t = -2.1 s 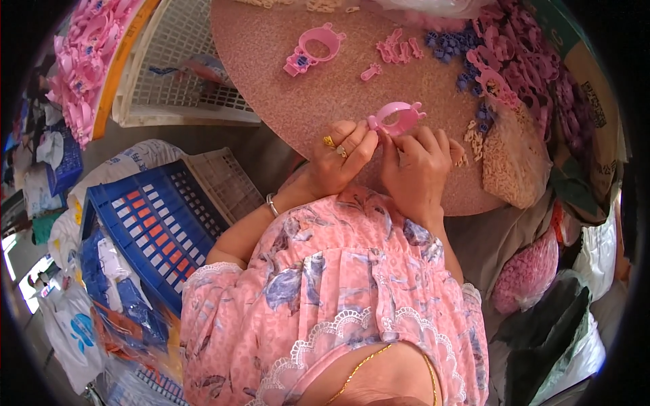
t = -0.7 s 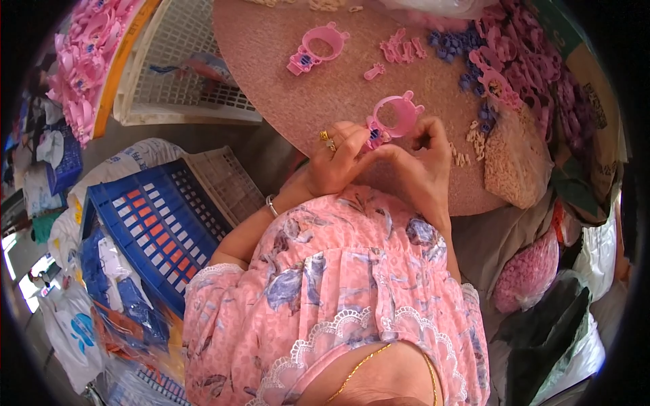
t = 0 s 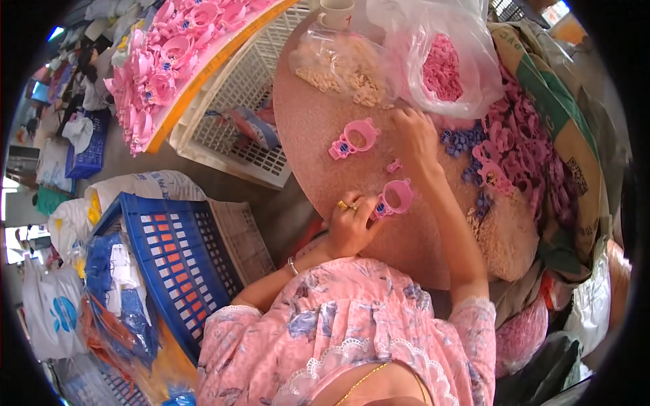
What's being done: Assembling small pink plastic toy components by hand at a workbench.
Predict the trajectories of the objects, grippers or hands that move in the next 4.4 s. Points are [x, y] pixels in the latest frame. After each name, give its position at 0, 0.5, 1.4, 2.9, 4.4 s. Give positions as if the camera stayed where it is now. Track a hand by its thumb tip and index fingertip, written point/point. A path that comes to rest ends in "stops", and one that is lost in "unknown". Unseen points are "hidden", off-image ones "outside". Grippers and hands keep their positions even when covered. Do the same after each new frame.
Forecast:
pink pig-shaped toy body with blue gear: [393, 199] [388, 191] [391, 199] [378, 187] [379, 179]
small pink toy arm: [394, 165] [394, 165] [394, 165] [394, 165] [423, 203]
left hand: [382, 217]/[378, 199] [383, 211]/[371, 191] [382, 217]/[376, 193] [376, 206]/[360, 187] [367, 195]/[368, 179]
right hand: [399, 123]/[396, 117] [410, 152]/[404, 145] [399, 208]/[391, 199] [418, 177]/[406, 158] [419, 203]/[421, 198]

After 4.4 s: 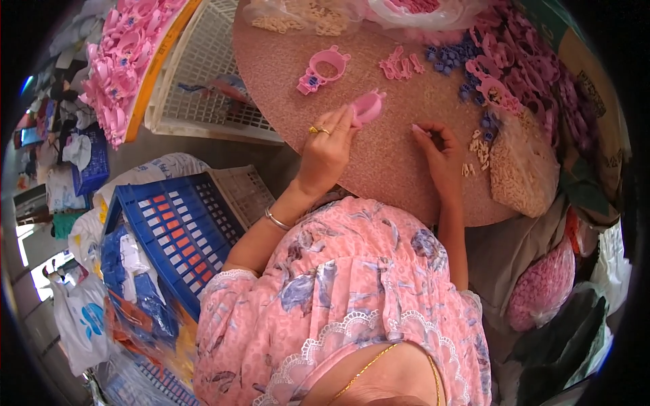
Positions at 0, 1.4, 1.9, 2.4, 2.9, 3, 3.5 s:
pink pig-shaped toy body with blue gear: [364, 110] [329, 156] [322, 138] [330, 135] [346, 137] [352, 140] [367, 146]
small pink toy arm: [417, 129] [400, 144] [414, 134] [429, 124] stops
small beige plastic peg: hidden hidden [337, 155] [337, 155] [353, 147] [350, 144] hidden
left hand: [353, 129]/[351, 111] [308, 162]/[319, 165] [313, 160]/[303, 157] [325, 154]/[311, 147] [340, 157]/[325, 139] [348, 159]/[335, 142] [360, 168]/[348, 153]
right hand: [416, 132]/[418, 126] [402, 146]/[409, 140] [400, 133]/[392, 118] [377, 156]/[365, 144] [366, 150]/[360, 141] [365, 147]/[358, 138] [368, 155]/[369, 141]

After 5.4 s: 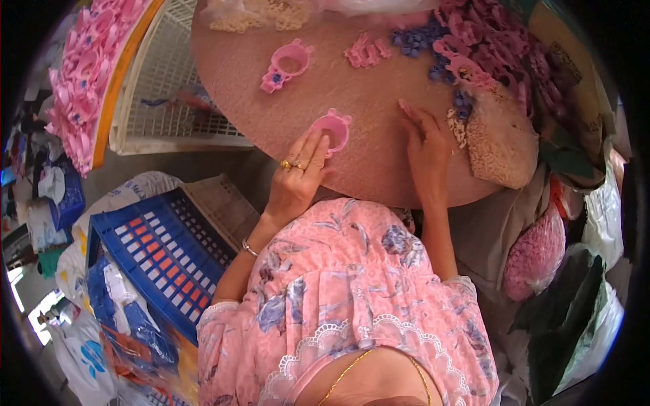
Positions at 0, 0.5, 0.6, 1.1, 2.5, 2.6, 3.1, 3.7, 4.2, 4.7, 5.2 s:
pink pig-shaped toy body with blue gear: [329, 135] [348, 129] [362, 138] [349, 146] [311, 102] [314, 104] [325, 104] [336, 109] [314, 116] [313, 104] [320, 101]
small pink toy arm: [403, 106] [407, 111] [400, 114] [402, 104] [376, 124] [368, 124] [347, 137] [355, 125] [331, 118] [333, 104] [338, 120]
small pink toy arm: hidden hidden hidden hidden hidden hidden hidden hidden [384, 50] [383, 67] [398, 108]
small pink toy arm: hidden hidden hidden hidden hidden hidden hidden hidden [375, 53] [387, 70] [406, 111]
left hand: [328, 167]/[328, 134] [329, 144]/[332, 124] [335, 158]/[348, 136] [340, 174]/[338, 128] [304, 94]/[325, 84] [308, 97]/[330, 86] [324, 109]/[344, 89] [351, 124]/[354, 120] [296, 106]/[328, 105] [279, 86]/[326, 87] [298, 95]/[331, 84]
right hand: [406, 124]/[409, 109] [406, 114]/[409, 107] [404, 117]/[406, 109] [366, 134]/[372, 125] [391, 113]/[379, 110] [377, 122]/[369, 115] [358, 139]/[353, 131] [348, 133]/[360, 113] [381, 79]/[380, 65] [386, 79]/[384, 75] [397, 107]/[400, 98]

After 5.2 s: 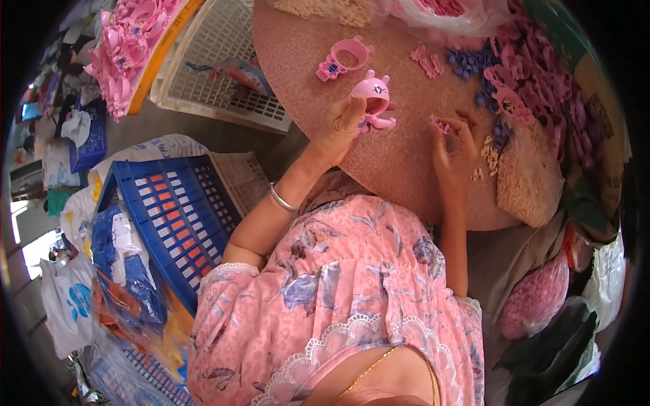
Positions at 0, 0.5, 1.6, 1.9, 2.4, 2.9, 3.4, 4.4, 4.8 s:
pink pig-shaped toy body with blue gear: [370, 100] [377, 103] [397, 117] [395, 108] [393, 112] [383, 112] [388, 110] [410, 109] [425, 122]
small pink toy arm: [383, 123] [390, 127] [398, 151] [397, 143] [406, 140] [393, 128] [395, 122] [419, 122] [429, 122]
small pink toy arm: [440, 124] [438, 127] hidden hidden [386, 113] [376, 112] [383, 111] hidden hidden
left hand: [352, 90]/[382, 88] [357, 89]/[387, 95] [389, 106]/[401, 131] [389, 103]/[397, 125] [371, 87]/[406, 100] [353, 85]/[396, 96] [356, 82]/[397, 97] [380, 96]/[383, 73] [393, 125]/[395, 99]
right hand: [439, 123]/[444, 115] [435, 125]/[434, 110] [397, 142]/[396, 130] [395, 134]/[394, 115] [400, 120]/[426, 70] [405, 126]/[399, 113] [411, 113]/[420, 96] [397, 141]/[398, 116] [407, 154]/[413, 120]

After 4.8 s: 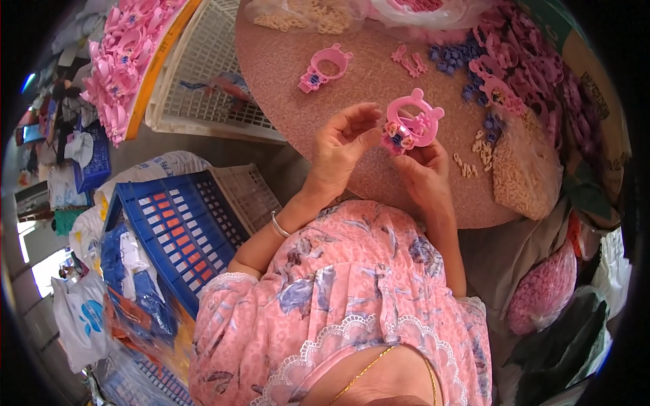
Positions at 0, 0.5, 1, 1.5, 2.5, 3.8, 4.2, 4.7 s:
pink pig-shaped toy body with blue gear: [409, 123] [399, 124] [406, 123] [412, 128] [410, 130] [407, 130] [395, 137] [398, 125]
small beige plastic peg: [407, 143] [393, 141] hidden hidden [406, 146] [404, 148] [389, 154] hidden
left hand: [376, 130]/[377, 104] [381, 139]/[385, 112] [383, 144]/[386, 119] [386, 150]/[391, 128] [383, 142]/[392, 122] [382, 140]/[392, 126] [377, 133]/[387, 125] [386, 162]/[389, 132]
right hand: [394, 157]/[398, 122] [384, 157]/[407, 115] [407, 144]/[417, 126] [411, 151]/[405, 142] [419, 150]/[438, 130] [421, 141]/[419, 126] [404, 153]/[410, 131] [405, 147]/[410, 129]

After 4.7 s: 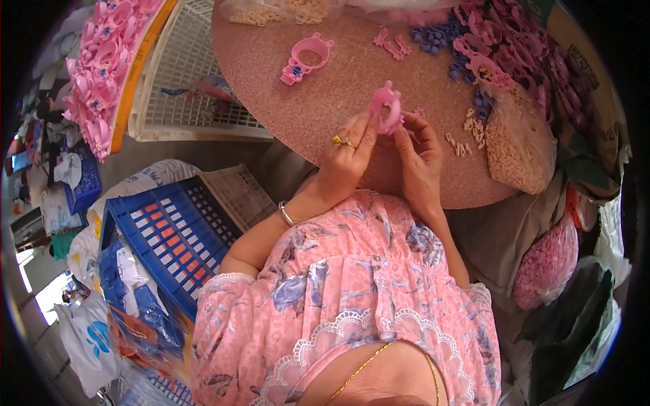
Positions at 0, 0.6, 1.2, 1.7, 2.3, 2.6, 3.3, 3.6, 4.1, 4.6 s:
pink pig-shaped toy body with blue gear: [386, 111] [352, 95] [383, 128] [379, 112] [373, 103] [375, 101] [352, 99] [358, 98] [360, 93] [360, 90]
small pink toy arm: [391, 105] [391, 105] [391, 105] [391, 105] [391, 105] [391, 105] [391, 105] [391, 105] [397, 122] [377, 176]
small pink toy arm: hidden [341, 101] [374, 151] [369, 132] [361, 118] [362, 109] [335, 99] [342, 96] [350, 94] [353, 98]
left hand: [377, 149]/[378, 117] [342, 117]/[346, 101] [361, 146]/[366, 119] [360, 142]/[364, 113] [358, 131]/[362, 106] [361, 125]/[364, 103] [343, 115]/[349, 108] [348, 113]/[356, 110] [351, 108]/[357, 98] [352, 106]/[357, 94]
right hand: [395, 132]/[398, 113] [406, 117]/[402, 101] [381, 140]/[382, 120] [382, 131]/[382, 110] [385, 123]/[377, 111] [387, 120]/[381, 110] [428, 108]/[423, 96] [413, 111]/[401, 104] [426, 99]/[413, 110] [410, 140]/[407, 131]

